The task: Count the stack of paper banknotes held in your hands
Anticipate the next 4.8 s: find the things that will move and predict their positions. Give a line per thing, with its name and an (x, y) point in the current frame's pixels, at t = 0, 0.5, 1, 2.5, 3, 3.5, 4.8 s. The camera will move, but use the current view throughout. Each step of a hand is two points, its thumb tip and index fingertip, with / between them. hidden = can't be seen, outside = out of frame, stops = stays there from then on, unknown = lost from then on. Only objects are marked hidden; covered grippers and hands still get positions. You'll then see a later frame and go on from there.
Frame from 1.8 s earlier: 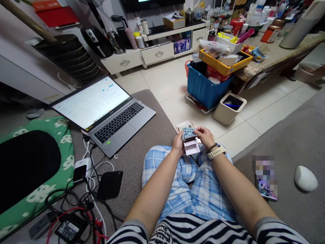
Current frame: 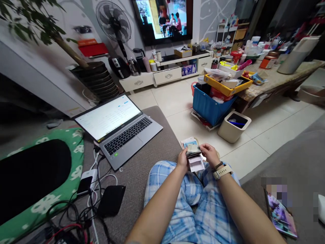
stack of paper banknotes: (193, 154) (193, 154) (193, 154) (192, 153) (198, 161) (200, 162) (179, 134)
right hand: (199, 146)/(201, 149) (199, 146)/(201, 149) (199, 146)/(201, 150) (198, 146)/(200, 149) (202, 159)/(204, 157) (204, 163)/(202, 158) (181, 129)/(184, 132)

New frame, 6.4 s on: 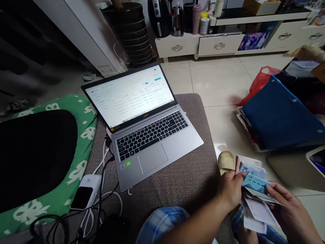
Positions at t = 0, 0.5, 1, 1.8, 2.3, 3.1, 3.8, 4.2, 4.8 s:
stack of paper banknotes: (255, 191) (254, 190) (250, 185) (281, 204) (264, 188) (269, 193) (265, 190) (261, 188) (264, 189)
right hand: (264, 187)/(264, 185) (264, 189)/(263, 188) (264, 182)/(259, 185) (323, 207)/(295, 198) (292, 186)/(274, 183) (302, 189)/(286, 186) (293, 183)/(277, 185) (295, 183)/(278, 185) (293, 183)/(278, 182)

